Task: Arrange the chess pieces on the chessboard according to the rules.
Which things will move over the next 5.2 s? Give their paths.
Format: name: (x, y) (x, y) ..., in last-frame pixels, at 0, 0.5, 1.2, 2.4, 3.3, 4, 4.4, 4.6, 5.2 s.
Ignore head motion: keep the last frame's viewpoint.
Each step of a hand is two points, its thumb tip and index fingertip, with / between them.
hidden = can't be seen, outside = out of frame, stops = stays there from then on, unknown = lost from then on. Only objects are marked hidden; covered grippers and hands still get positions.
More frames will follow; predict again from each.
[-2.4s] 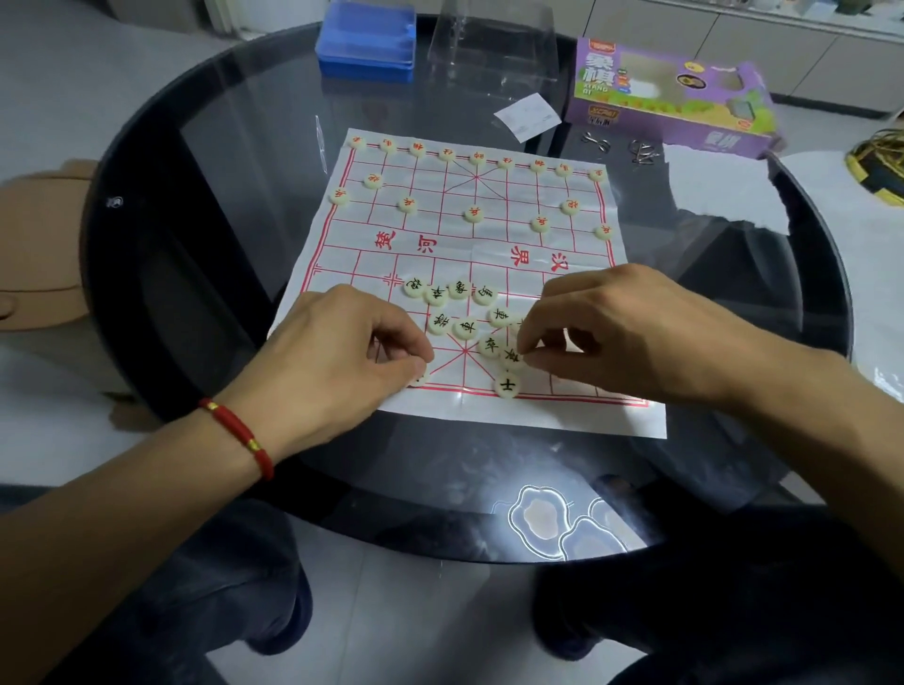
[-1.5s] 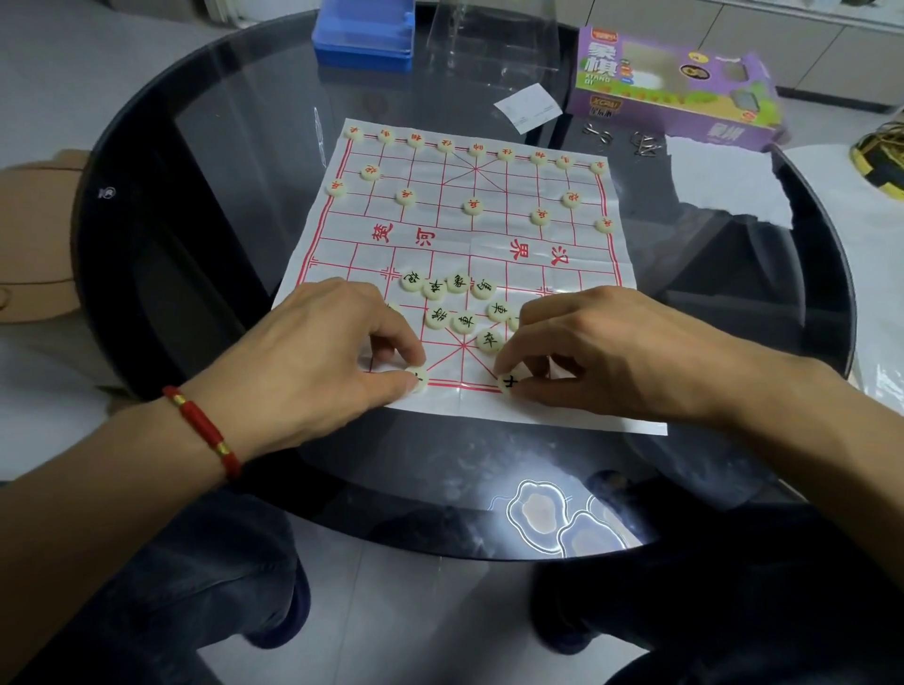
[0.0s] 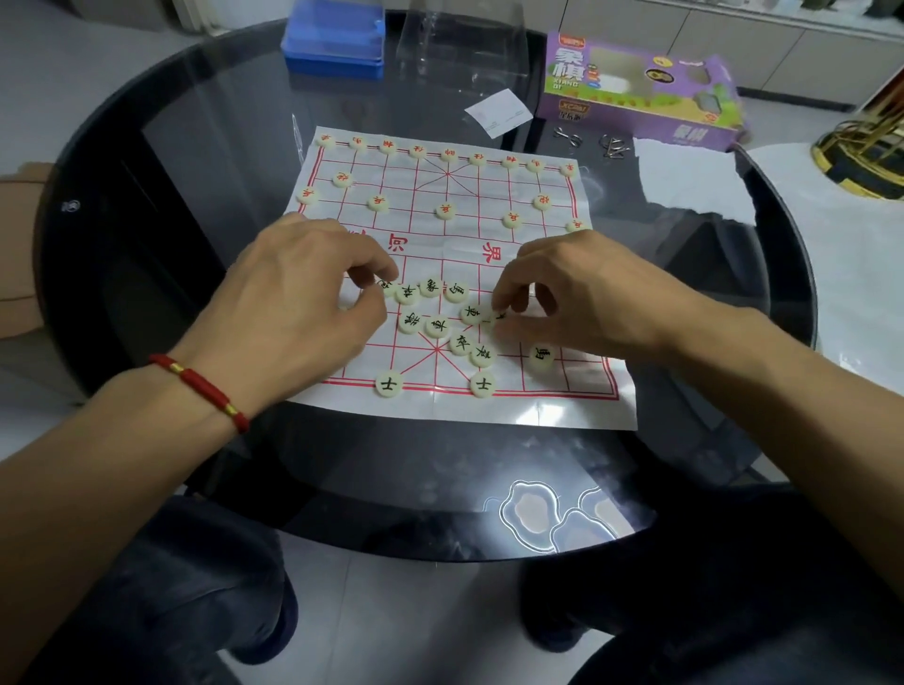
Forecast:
round chess piece, black 卒 pawn: (499, 315) (597, 301) (593, 299) hidden hidden hidden hidden hidden hidden
round chess piece, black 卒 pawn: (482, 354) (482, 354) (482, 354) (483, 353) (533, 297) (521, 292) hidden hidden hidden
right hand: (498, 319)/(494, 298) (612, 307)/(580, 280) (594, 307)/(580, 283) (483, 361)/(475, 340) (541, 267)/(519, 254) (532, 294)/(511, 260) (495, 363)/(493, 354) (479, 392)/(475, 370) (467, 345)/(457, 323)

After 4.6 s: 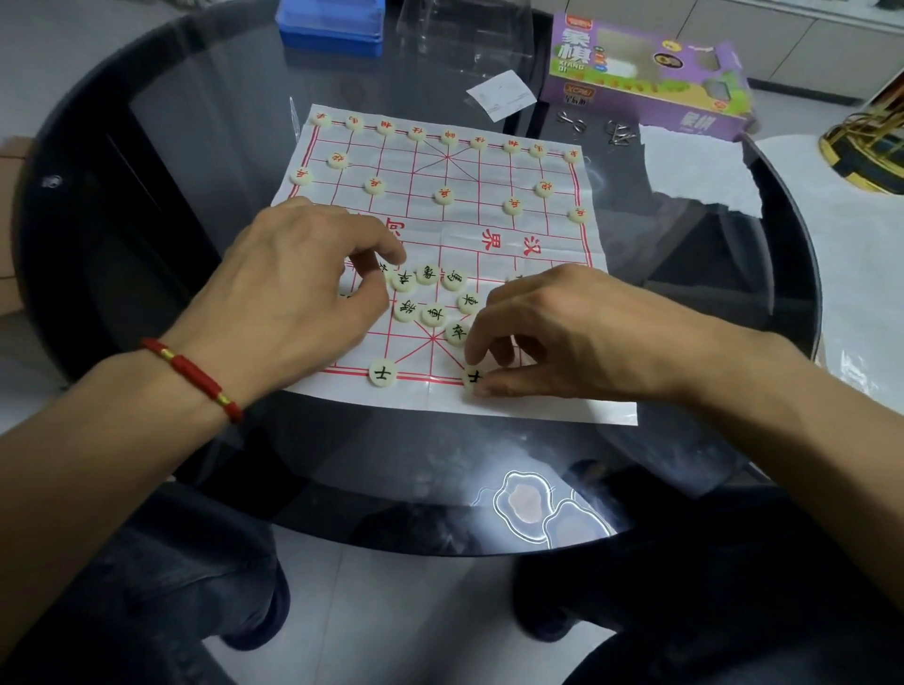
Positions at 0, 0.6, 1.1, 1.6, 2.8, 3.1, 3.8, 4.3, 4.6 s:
round chess piece, black 卒 pawn: (458, 333) (459, 331) (464, 253) (440, 267) stops
round chess piece, black 車 chariot: (469, 302) (469, 302) (469, 302) (469, 302) (507, 292) (598, 353) (617, 393) stops
round chess piece, black 馬 horse: (541, 345) (541, 345) (541, 345) (541, 345) (541, 345) (541, 345) (541, 345) (543, 345) (558, 358)
left hand: (381, 263)/(405, 244) (370, 248)/(389, 227) (373, 247)/(392, 223) (360, 248)/(381, 227) (388, 263)/(410, 243) (416, 272)/(442, 255) (439, 269)/(459, 255) (438, 267)/(457, 252) (430, 266)/(452, 249)
right hand: (475, 383)/(472, 360) (464, 335)/(455, 312) (469, 250)/(464, 230) (438, 269)/(438, 244) (513, 301)/(494, 277) (611, 370)/(574, 343) (616, 408)/(600, 379) (555, 353)/(546, 320) (567, 369)/(541, 340)

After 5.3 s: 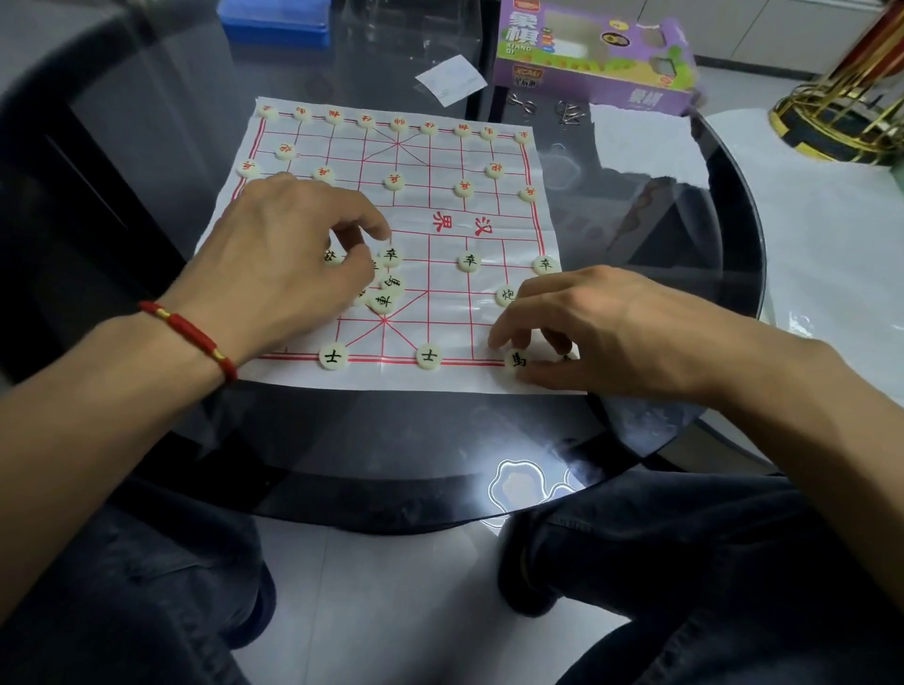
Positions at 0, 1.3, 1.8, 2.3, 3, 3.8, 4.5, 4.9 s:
round chess piece, black 馬 horse: (393, 284) (367, 264) (257, 323) (229, 340) (241, 346) stops
round chess piece, black 象 elephant: hidden (299, 290) (299, 290) (299, 290) (297, 320) (292, 346) stops
left hand: (365, 234)/(388, 220) (348, 241)/(358, 223) (250, 318)/(273, 296) (225, 343)/(225, 320) (233, 353)/(241, 312) (238, 350)/(245, 311) (238, 352)/(242, 310) (291, 280)/(300, 243)
right hand: (515, 369)/(491, 345) (374, 272)/(360, 237) (336, 279)/(322, 252) (342, 276)/(330, 259) (290, 318)/(278, 294) (277, 350)/(283, 321) (307, 263)/(310, 245) (378, 237)/(366, 226)

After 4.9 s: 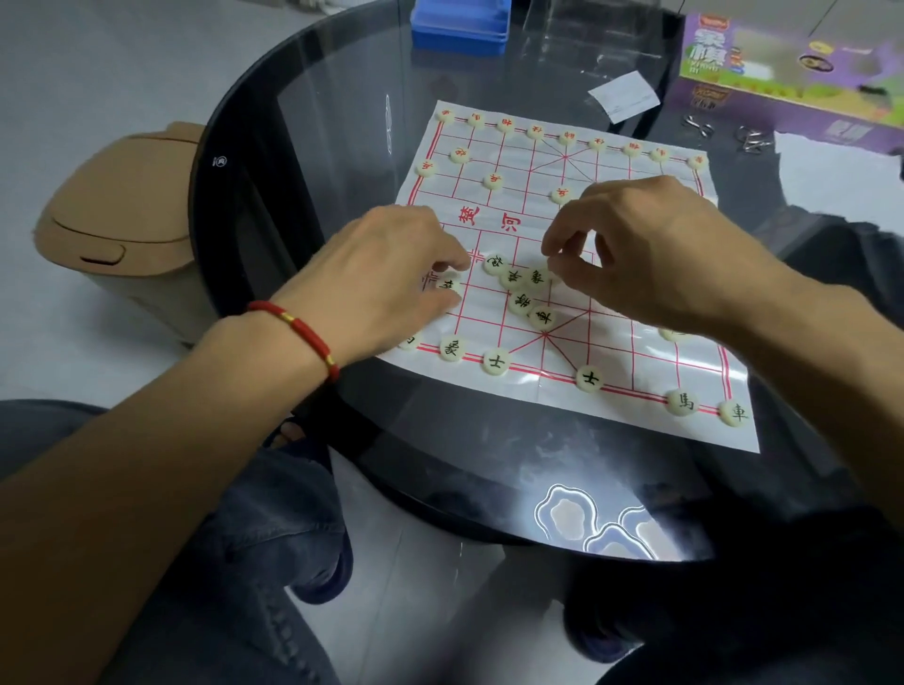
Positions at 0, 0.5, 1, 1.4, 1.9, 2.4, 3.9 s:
round chess piece, black 卒 pawn: (448, 285) (426, 240) (399, 240) (399, 238) (400, 238) hidden hidden
round chess piece, black 炮 cannon: (494, 264) (494, 264) (494, 264) (494, 264) (494, 256) hidden (429, 271)
round chess piece, black 卒 pawn: (514, 277) (514, 277) (514, 277) (514, 277) (514, 277) (514, 277) (477, 262)
left hand: (463, 281)/(473, 246) (436, 233)/(446, 191) (415, 241)/(415, 200) (415, 237)/(415, 202) (413, 230)/(416, 192) (444, 253)/(454, 227) (428, 265)/(441, 233)
right hand: (553, 252)/(539, 238) (555, 258)/(543, 249) (555, 258)/(540, 246) (544, 256)/(533, 244) (489, 253)/(480, 226) (526, 199)/(499, 178) (488, 251)/(468, 229)

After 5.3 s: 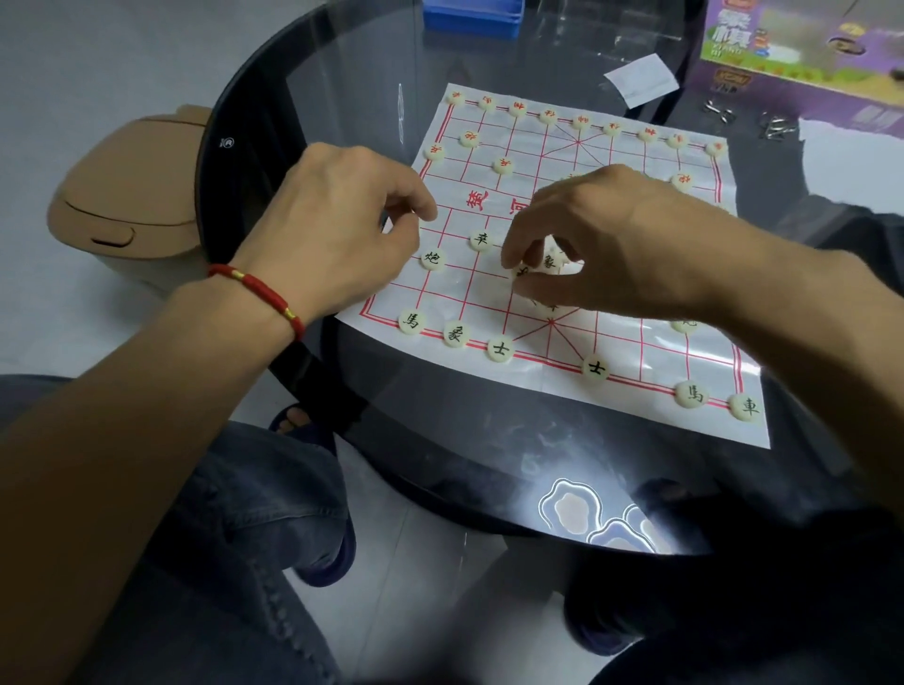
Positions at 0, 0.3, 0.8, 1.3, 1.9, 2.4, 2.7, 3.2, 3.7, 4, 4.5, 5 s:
round chess piece, black 將 general: (524, 274) (534, 302) (553, 354) (561, 366) (549, 354) stops
round chess piece, black 車 chariot: (548, 305) (548, 305) (548, 305) (548, 305) (548, 305) (550, 306) (547, 307) (450, 258) (388, 261) (376, 285) (367, 311) (367, 313)
left hand: (415, 202)/(434, 194) (428, 203)/(449, 197) (425, 209)/(441, 202) (422, 209)/(439, 202) (425, 209)/(440, 202) (426, 212)/(441, 203) (443, 237)/(464, 231) (446, 241)/(459, 231) (387, 244)/(393, 242) (383, 267)/(386, 271) (377, 289)/(386, 293) (367, 329)/(386, 295)
right hand: (516, 276)/(499, 254) (533, 344)/(550, 331) (563, 359)/(538, 332) (571, 357)/(577, 329) (547, 361)/(551, 344) (555, 311)/(527, 286) (556, 310)/(531, 287) (520, 335)/(529, 310) (543, 372)/(538, 342) (546, 332)/(543, 299) (589, 252)/(572, 230) (548, 267)/(530, 239)

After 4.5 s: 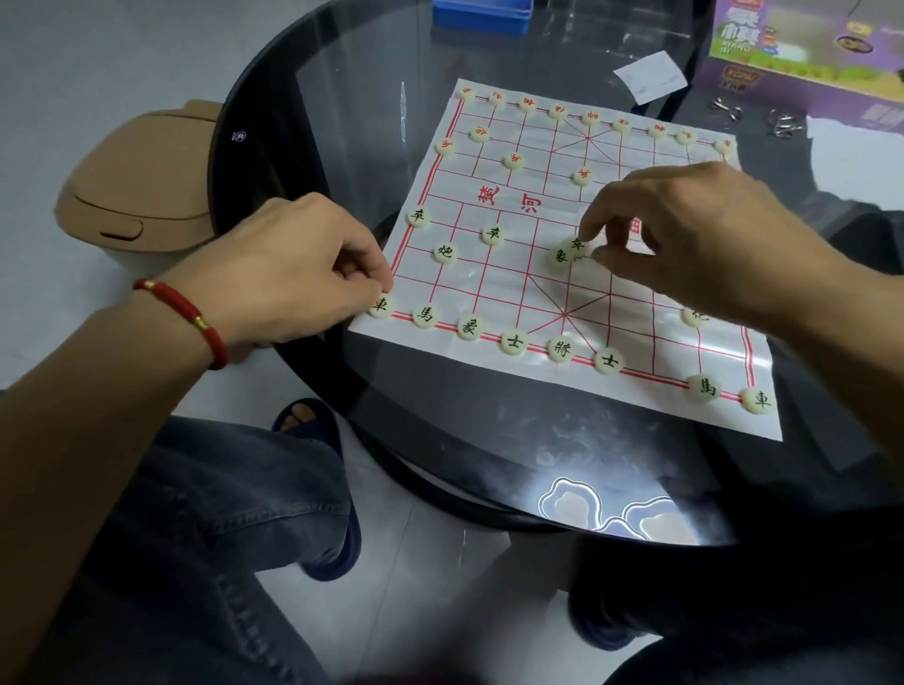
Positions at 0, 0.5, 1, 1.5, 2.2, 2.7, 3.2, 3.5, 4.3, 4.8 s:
round chess piece, black 象 elephant: (561, 257) (558, 257) (588, 274) (662, 359) (656, 375) stops
left hand: (391, 282)/(400, 286) (381, 322)/(400, 288) (376, 320)/(400, 286) (413, 281)/(449, 240) (438, 260)/(453, 236) (580, 224)/(596, 194) (585, 237)/(602, 216) (584, 243)/(610, 198) (537, 202)/(556, 155) (630, 133)/(647, 104)
right hand: (602, 246)/(585, 225) (561, 261)/(542, 233) (594, 285)/(571, 257) (664, 376)/(639, 348) (734, 332)/(704, 308) (728, 211)/(708, 201) (732, 245)/(714, 229) (738, 251)/(721, 238) (765, 232)/(745, 218) (738, 159)/(735, 127)

